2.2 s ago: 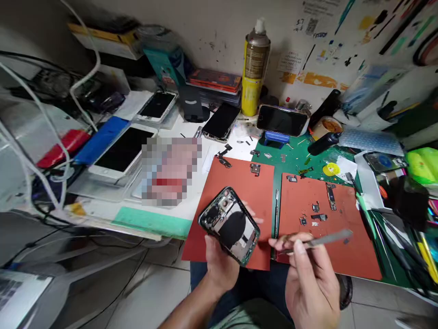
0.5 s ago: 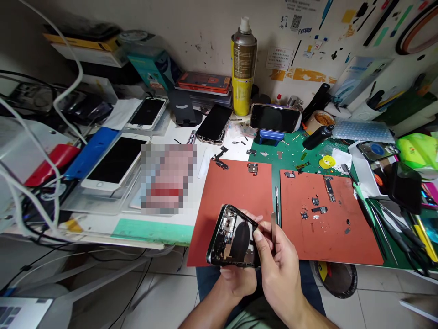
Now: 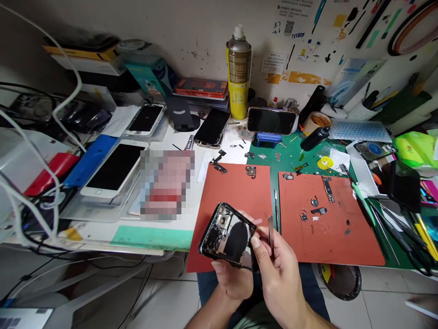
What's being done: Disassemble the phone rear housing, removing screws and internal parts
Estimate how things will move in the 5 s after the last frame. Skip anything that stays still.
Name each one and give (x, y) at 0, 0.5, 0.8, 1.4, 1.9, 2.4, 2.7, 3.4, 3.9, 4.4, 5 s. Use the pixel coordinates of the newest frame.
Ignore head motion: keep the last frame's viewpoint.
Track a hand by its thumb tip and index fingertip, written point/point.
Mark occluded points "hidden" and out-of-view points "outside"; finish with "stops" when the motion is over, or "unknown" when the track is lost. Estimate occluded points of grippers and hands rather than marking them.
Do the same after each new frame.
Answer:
open phone rear housing: (229, 238) (231, 232) (232, 231) (236, 230) (234, 228) (234, 229) (235, 227) (265, 265) (287, 271) (286, 270) (308, 274)
silver metal tweezers: (271, 236) (269, 245) (273, 250) (283, 250) (290, 242) (291, 233) (313, 227) (367, 236) (383, 236) (398, 263) (329, 315)
thin black flex cable: (249, 229) (246, 232) (246, 235) (252, 237) (258, 237) (261, 224) (271, 226) (297, 257) (316, 252) hidden hidden
left hand: (209, 263)/(245, 219) (211, 257)/(243, 220) (209, 254)/(247, 219) (249, 226)/(248, 213) (247, 222)/(248, 213) (250, 224)/(249, 212) (248, 220)/(246, 208) (281, 256)/(278, 220) (311, 257)/(306, 243) (317, 254)/(298, 260) (342, 259)/(321, 269)
right hand: (254, 239)/(244, 237) (250, 250)/(240, 240) (253, 252)/(243, 254) (263, 253)/(256, 253) (271, 247)/(268, 247) (273, 233)/(278, 240) (286, 227)/(296, 233) (318, 254)/(324, 246) (340, 248)/(343, 244) (355, 246)/(352, 241) (342, 277)/(324, 262)

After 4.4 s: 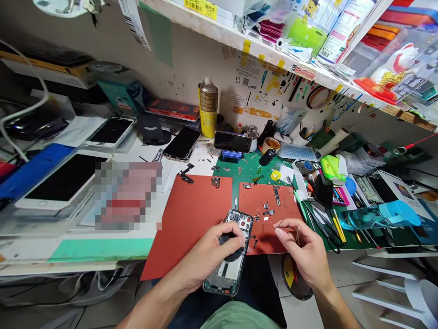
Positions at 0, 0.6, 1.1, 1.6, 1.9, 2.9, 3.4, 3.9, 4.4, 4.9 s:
open phone rear housing: (229, 253) (242, 252) (230, 258) (223, 256) (225, 257) (223, 255) (221, 248) (220, 256) stops
silver metal tweezers: (298, 238) (255, 279) (292, 186) (289, 184) (290, 184) (317, 194) (264, 259) (258, 304) (256, 308) (254, 306)
left hand: (249, 237)/(240, 246) (264, 238)/(254, 249) (234, 230)/(236, 250) (228, 231)/(229, 250) (230, 234)/(229, 248) (221, 221)/(219, 212) (207, 220)/(213, 210) (211, 222)/(223, 206) (213, 221)/(230, 206) (213, 221)/(232, 208)
right hand: (277, 231)/(278, 229) (267, 253)/(257, 245) (289, 192)/(292, 191) (287, 188)/(291, 187) (286, 189)/(289, 187) (308, 192)/(308, 199) (253, 263)/(250, 272) (230, 295)/(223, 302) (228, 297)/(222, 304) (224, 296)/(219, 302)

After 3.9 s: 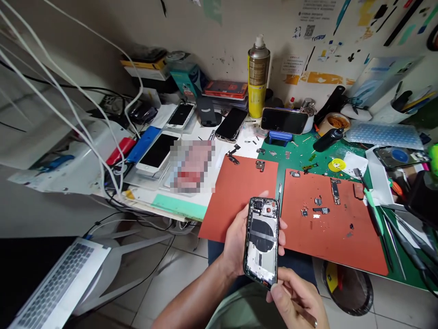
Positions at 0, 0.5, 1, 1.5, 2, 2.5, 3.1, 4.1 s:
open phone rear housing: (262, 240) (262, 240) (261, 238) (267, 241) (257, 244) (252, 216) (238, 232) (240, 233)
silver metal tweezers: (301, 309) (299, 312) (297, 309) (313, 280) (297, 273) (292, 267) (287, 220) (279, 213)
left hand: (254, 204)/(268, 190) (256, 203)/(275, 192) (256, 203)/(277, 194) (247, 206)/(261, 194) (257, 224)/(258, 207) (264, 231)/(244, 191) (236, 241)/(248, 203) (240, 241)/(255, 205)
right hand: (270, 285)/(262, 284) (268, 285)/(261, 285) (265, 283)/(258, 282) (280, 256)/(275, 265) (262, 256)/(247, 265) (271, 258)/(269, 290) (272, 221)/(277, 215) (267, 213)/(268, 213)

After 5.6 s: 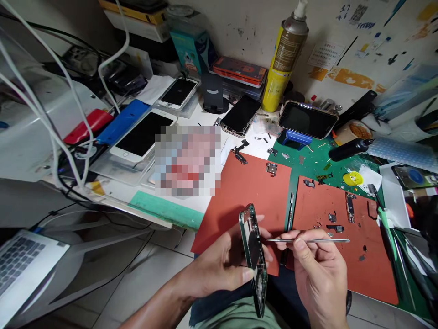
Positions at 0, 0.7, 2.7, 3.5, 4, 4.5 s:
open phone rear housing: (253, 260) (277, 210) hidden (280, 265) (284, 272) (279, 274)
silver metal tweezers: (308, 240) (348, 167) outside (433, 276) (430, 281) (430, 281)
left hand: (257, 276)/(268, 228) (291, 215)/(282, 183) unknown
right hand: (298, 239)/(298, 242) (316, 156)/(318, 165) outside/(414, 274) (410, 283)/(408, 274) (298, 317)/(311, 257) unknown

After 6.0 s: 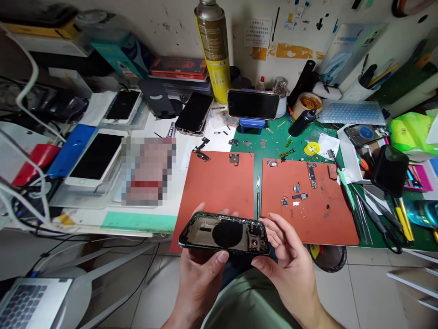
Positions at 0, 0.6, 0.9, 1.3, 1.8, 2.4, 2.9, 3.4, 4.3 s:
open phone rear housing: (224, 235) (217, 261) (225, 260) (235, 260) (238, 261) (240, 261) (241, 258) (241, 258) (238, 262)
left hand: (222, 247)/(200, 208) (238, 267)/(203, 245) unknown
right hand: (250, 258)/(271, 216) (260, 236)/(251, 224) (262, 234)/(257, 221) (264, 233)/(258, 219) (266, 232)/(259, 218) (265, 234)/(259, 216) (267, 235)/(262, 215) (267, 236)/(260, 216) (263, 236)/(259, 216)

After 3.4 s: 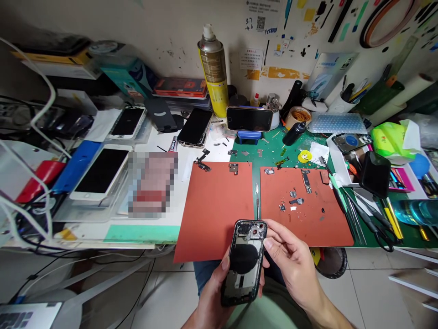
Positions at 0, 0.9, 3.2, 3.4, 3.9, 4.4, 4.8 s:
open phone rear housing: (244, 262) (241, 267) hidden hidden hidden (238, 247) (234, 254)
dark fine-point tweezers: (370, 210) (370, 210) (374, 209) (378, 210) (381, 207) (332, 266) (225, 251)
right hand: (267, 240)/(261, 221) (264, 239)/(260, 221) (384, 214)/(374, 213) (384, 214)/(375, 214) (381, 218)/(373, 220) (333, 257)/(337, 252) (264, 258)/(249, 261)

